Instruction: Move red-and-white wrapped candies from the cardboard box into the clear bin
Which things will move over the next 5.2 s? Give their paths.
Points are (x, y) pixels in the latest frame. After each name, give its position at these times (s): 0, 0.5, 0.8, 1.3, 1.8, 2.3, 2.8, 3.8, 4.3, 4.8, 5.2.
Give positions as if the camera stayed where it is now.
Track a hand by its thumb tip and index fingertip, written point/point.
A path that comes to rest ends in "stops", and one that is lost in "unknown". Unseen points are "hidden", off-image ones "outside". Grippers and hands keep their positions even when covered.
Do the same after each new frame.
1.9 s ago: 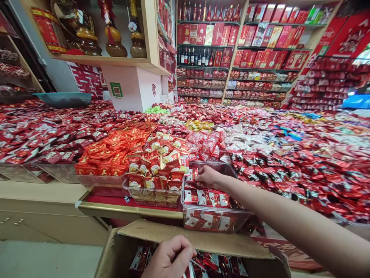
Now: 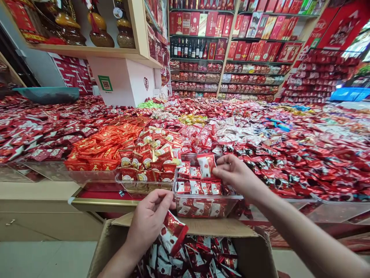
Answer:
red-and-white wrapped candy: (206, 164) (196, 168) stops
red-and-white wrapped candy: (172, 232) (168, 232) (169, 231) (180, 216) (187, 207) (207, 164) (205, 170) stops
red-and-white wrapped candy: hidden hidden hidden hidden hidden hidden hidden hidden hidden (191, 243) (202, 217)
left hand: (172, 196)/(174, 196) (170, 198)/(172, 201) (171, 198)/(172, 202) (176, 186)/(175, 181) (179, 207)/(175, 190) (171, 214)/(175, 209) (171, 217)/(175, 213) unknown
right hand: (209, 172)/(214, 168) (195, 167)/(197, 170) (197, 171)/(199, 169) (180, 218)/(184, 221) (200, 206)/(202, 203) (207, 164)/(208, 163) (205, 175)/(206, 177) unknown

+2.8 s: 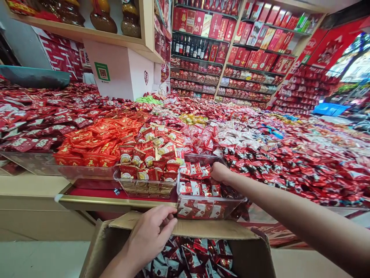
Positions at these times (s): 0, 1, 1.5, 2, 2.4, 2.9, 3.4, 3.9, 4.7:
red-and-white wrapped candy: hidden hidden hidden (199, 246) (211, 220) (221, 218) (206, 202) (216, 218) (221, 206)
red-and-white wrapped candy: hidden hidden hidden hidden (215, 262) (198, 245) (209, 234) (220, 258) (226, 254)

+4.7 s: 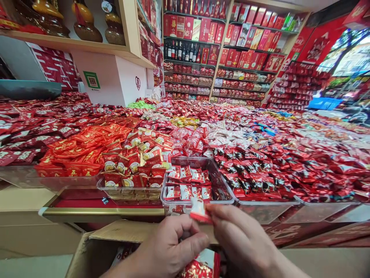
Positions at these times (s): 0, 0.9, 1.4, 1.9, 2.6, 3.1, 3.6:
red-and-white wrapped candy: (200, 212) (196, 174) (195, 175) (195, 174) hidden hidden hidden
red-and-white wrapped candy: (201, 266) hidden hidden hidden (175, 190) (172, 188) (185, 190)
right hand: (220, 223)/(209, 222) (203, 177)/(203, 179) (200, 176)/(199, 178) (202, 181)/(200, 181) (188, 177)/(187, 178) (177, 186)/(181, 194) (196, 191)/(192, 183)

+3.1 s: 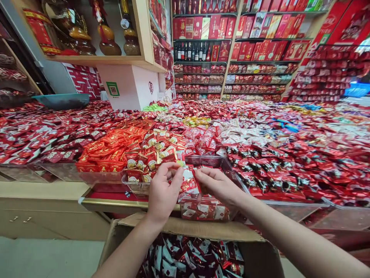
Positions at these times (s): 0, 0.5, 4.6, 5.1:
red-and-white wrapped candy: (188, 181) (199, 183) (218, 174) (218, 174)
left hand: (183, 169)/(181, 166) (202, 184)/(196, 174) unknown
right hand: (193, 179)/(197, 187) (211, 184)/(207, 178) unknown

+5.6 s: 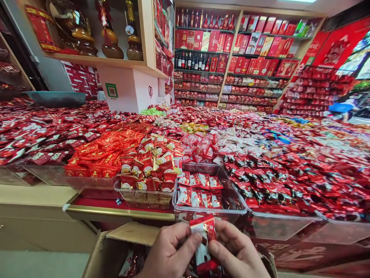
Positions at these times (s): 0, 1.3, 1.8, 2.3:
red-and-white wrapped candy: (203, 243) (204, 179) (208, 177) (215, 180)

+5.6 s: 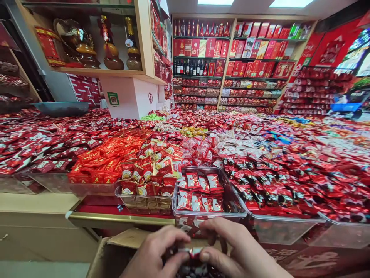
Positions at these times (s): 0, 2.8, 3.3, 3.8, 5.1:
red-and-white wrapped candy: (193, 253) (190, 180) (196, 181) stops
red-and-white wrapped candy: hidden hidden hidden (201, 274) (217, 200)
right hand: (204, 247)/(201, 237) (197, 191)/(197, 185) (202, 219)/(200, 219) outside/(200, 269) (221, 198)/(219, 201)

